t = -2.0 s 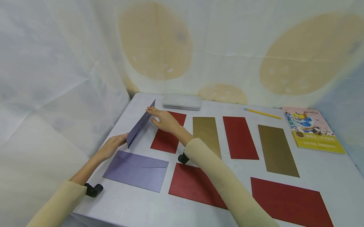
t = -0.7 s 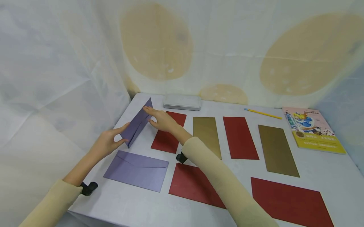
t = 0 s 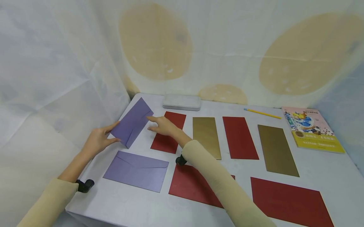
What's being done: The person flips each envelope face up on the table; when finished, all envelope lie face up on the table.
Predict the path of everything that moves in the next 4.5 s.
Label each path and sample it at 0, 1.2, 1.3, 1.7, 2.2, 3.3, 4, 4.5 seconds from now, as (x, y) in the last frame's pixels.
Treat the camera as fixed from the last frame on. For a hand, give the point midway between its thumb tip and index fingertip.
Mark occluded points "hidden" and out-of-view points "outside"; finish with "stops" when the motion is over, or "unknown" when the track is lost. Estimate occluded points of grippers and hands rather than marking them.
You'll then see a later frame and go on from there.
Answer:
purple envelope: (133, 123) (137, 128) stops
left hand: (121, 132) (126, 138) (126, 139) (128, 142) (132, 144) (155, 150) (167, 147) (164, 142)
right hand: (148, 123) (147, 136) (147, 136) (147, 139) (146, 142) (176, 126) (187, 119) (184, 117)

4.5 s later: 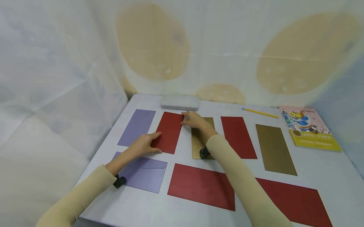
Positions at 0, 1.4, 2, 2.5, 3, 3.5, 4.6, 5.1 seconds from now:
right hand: (182, 118) (183, 117) (183, 116) (183, 112) (184, 109) (185, 106) (177, 103) (176, 103)

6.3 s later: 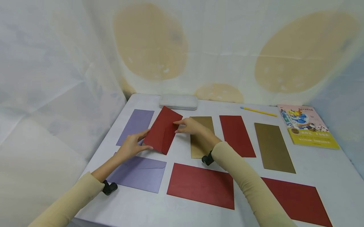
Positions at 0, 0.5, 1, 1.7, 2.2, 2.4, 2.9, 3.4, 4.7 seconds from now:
left hand: (152, 139) (153, 142) (156, 146) (158, 148) (168, 150) (176, 151) (194, 149) (199, 148) (197, 146)
right hand: (175, 128) (176, 128) (176, 130) (175, 133) (185, 130) (192, 131) (206, 126) (211, 120) (210, 121)

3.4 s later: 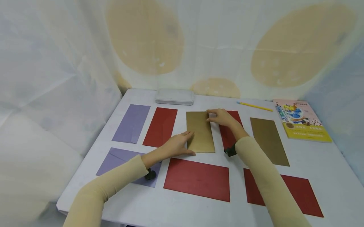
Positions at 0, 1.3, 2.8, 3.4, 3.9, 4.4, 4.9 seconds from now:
right hand: (207, 116) (207, 116) (210, 108) (209, 106) (205, 105) stops

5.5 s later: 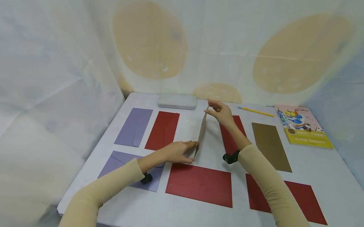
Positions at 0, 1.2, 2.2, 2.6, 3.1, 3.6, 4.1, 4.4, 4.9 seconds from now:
gold envelope: (201, 132) (194, 132) (195, 134) stops
left hand: (196, 151) (190, 144) (186, 143) (186, 146) (186, 146) (202, 141) (226, 142) (234, 143) (234, 144)
right hand: (207, 106) (202, 109) (204, 124) (204, 125) (204, 125) (213, 124) (231, 124) (240, 123) (242, 120)

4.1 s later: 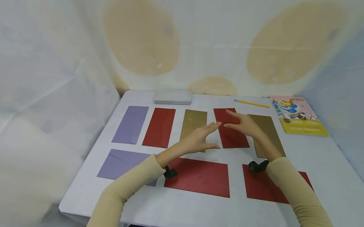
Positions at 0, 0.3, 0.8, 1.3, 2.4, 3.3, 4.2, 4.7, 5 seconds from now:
left hand: (221, 135) (229, 136) (230, 137) (227, 139) unknown
right hand: (226, 118) (235, 116) (237, 113) (233, 111) (233, 112) (236, 112) (237, 111) (241, 105) (243, 104)

